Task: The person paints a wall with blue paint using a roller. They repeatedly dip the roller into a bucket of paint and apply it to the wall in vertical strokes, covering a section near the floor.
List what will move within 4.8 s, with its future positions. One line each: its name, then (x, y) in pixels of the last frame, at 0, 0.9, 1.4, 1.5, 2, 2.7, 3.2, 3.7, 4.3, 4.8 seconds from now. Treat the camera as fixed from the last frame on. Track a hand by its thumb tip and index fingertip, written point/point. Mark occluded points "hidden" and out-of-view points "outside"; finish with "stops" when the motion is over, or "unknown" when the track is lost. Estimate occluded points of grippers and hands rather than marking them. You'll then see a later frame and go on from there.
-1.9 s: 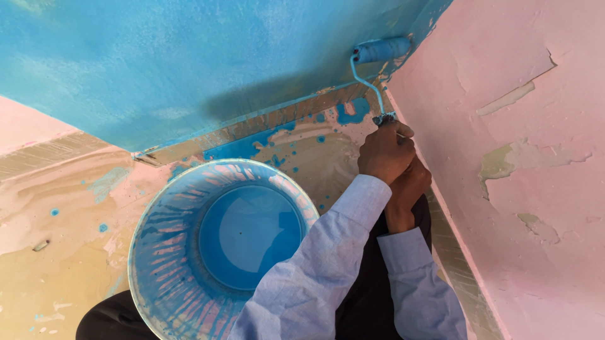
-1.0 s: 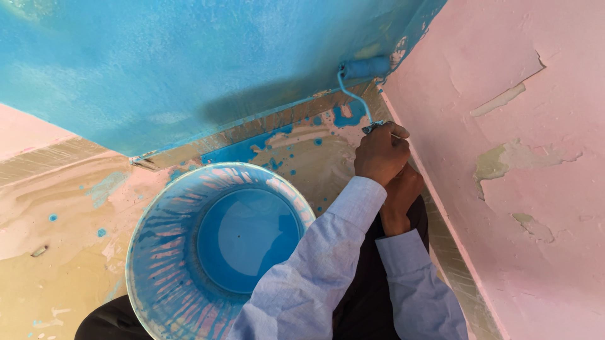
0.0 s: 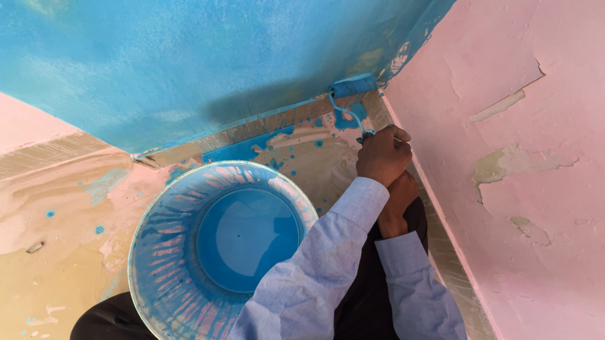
small paint roller with black handle: (346, 110) (361, 91) (365, 93) (360, 98) (386, 93) (345, 113) (349, 109) (364, 91) (362, 90) (368, 79)
right hand: (376, 170)/(385, 177) (384, 160)/(390, 171) (378, 164)/(384, 168) (376, 170)/(382, 173) (386, 155)/(389, 154) (377, 172)/(385, 179) (384, 167)/(390, 172) (383, 159)/(393, 158) (386, 158)/(393, 165) (392, 149)/(396, 151)

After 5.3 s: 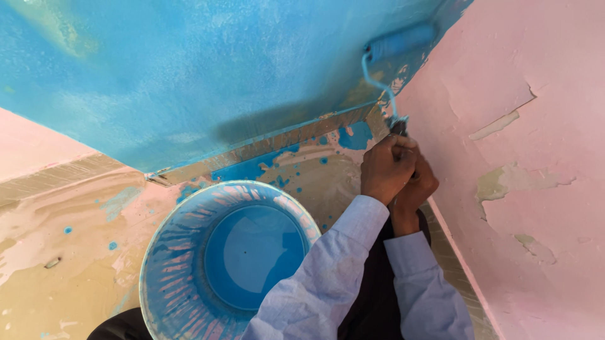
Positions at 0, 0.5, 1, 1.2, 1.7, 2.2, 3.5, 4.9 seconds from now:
small paint roller with black handle: (379, 85) (373, 95) (362, 114) (360, 117) (353, 125) (355, 124) (351, 128) (352, 124)
left hand: (409, 154)/(411, 148) (405, 155)/(406, 151) (404, 159)/(405, 154) (402, 159)/(404, 154) (401, 160)/(403, 155) (405, 168)/(405, 163) stops
right hand: (403, 153)/(404, 148) (391, 162)/(402, 154) (385, 177)/(399, 168) (383, 177)/(398, 168) (383, 179)/(392, 183) stops

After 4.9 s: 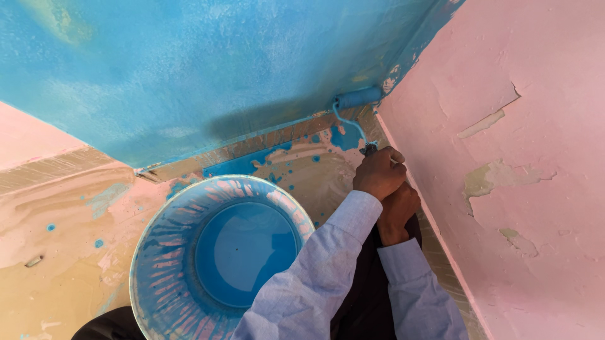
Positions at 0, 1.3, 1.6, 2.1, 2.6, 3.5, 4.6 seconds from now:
small paint roller with black handle: (347, 122) (345, 125) (342, 130) (344, 131) (385, 118) (473, 40) outside
left hand: (399, 167)/(399, 160) (400, 161)/(402, 154) (400, 159)/(403, 153) (398, 159)/(399, 150) (389, 147)/(392, 142) (350, 97)/(355, 92) (319, 96)/(340, 79)
right hand: (377, 176)/(386, 181) (375, 177)/(384, 186) (374, 176)/(384, 184) (371, 177)/(382, 182) (387, 177)/(399, 168) (423, 147)/(405, 137) (367, 57)/(347, 76)

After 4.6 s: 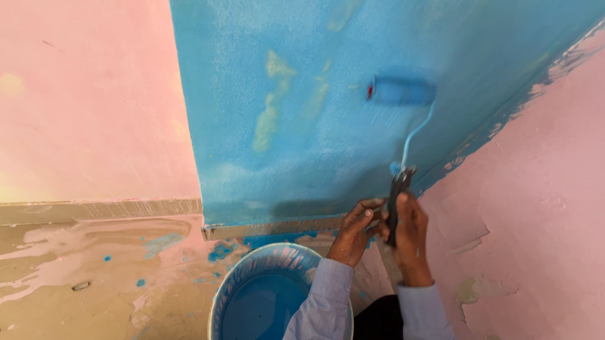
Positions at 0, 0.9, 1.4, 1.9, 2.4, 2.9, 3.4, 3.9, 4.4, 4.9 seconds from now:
small paint roller with black handle: (416, 130) (426, 124) (398, 155) (386, 159) (372, 178) (383, 134) (385, 110) (373, 183) (355, 214) (405, 130)
left hand: (369, 210)/(381, 202) (356, 212)/(359, 206) (347, 209)/(354, 207) (331, 204)/(336, 200) (333, 212)/(335, 206) (336, 196)/(345, 196) (347, 200)/(358, 189) (294, 196)/(301, 198) (282, 198)/(290, 203) (285, 199)/(293, 204)
right hand: (404, 196)/(388, 203) (411, 190)/(397, 184) (390, 213)/(378, 216) (374, 217)/(364, 227) (366, 230)/(359, 239) (367, 200)/(357, 206) (367, 187)/(358, 192) (368, 241)/(361, 249) (355, 260)/(349, 267) (388, 194)/(374, 201)

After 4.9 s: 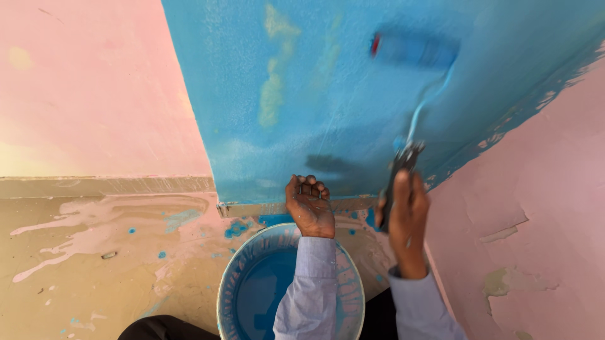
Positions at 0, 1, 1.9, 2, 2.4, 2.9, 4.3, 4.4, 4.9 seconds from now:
small paint roller with black handle: (426, 100) (370, 185) (356, 190) (357, 179) (373, 67) outside (315, 148) (315, 154) (316, 123)
bucket of blue paint: (288, 288) (288, 288) (292, 307) (292, 305) (293, 293) (295, 278) (289, 257) (288, 272) (289, 288)
left hand: (293, 178)/(302, 183) (239, 284)/(208, 259) (243, 303)/(232, 267) (243, 303)/(232, 266) (244, 303)/(233, 263) (248, 295)/(239, 253) (245, 294)/(238, 255) (245, 298)/(237, 257) (246, 307)/(237, 264)
right hand: (403, 173)/(388, 182) (370, 236)/(371, 235) (356, 241)/(353, 243) (355, 232)/(352, 235) (355, 159)/(346, 166) outside/(391, 25) (302, 206)/(301, 213) (301, 213)/(301, 220) (292, 196)/(290, 202)

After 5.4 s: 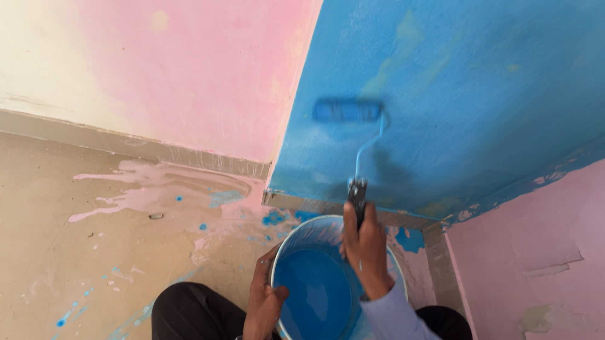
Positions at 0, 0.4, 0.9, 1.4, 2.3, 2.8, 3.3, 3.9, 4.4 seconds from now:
small paint roller with black handle: (367, 144) (355, 156) (344, 171) (381, 98) (431, 78) (418, 106) (381, 167) (381, 166) (462, 117)
bucket of blue paint: (335, 282) (336, 282) (334, 283) (332, 283) (332, 282) (328, 280) (331, 284) (331, 295) (330, 294)
right hand: (345, 208)/(348, 214) (339, 215)/(345, 223) (331, 225)/(333, 238) (352, 175)/(341, 187) (398, 162)/(382, 171) (390, 176)/(376, 191) (367, 219)/(358, 232) (365, 222)/(356, 235) (448, 161)/(424, 173)

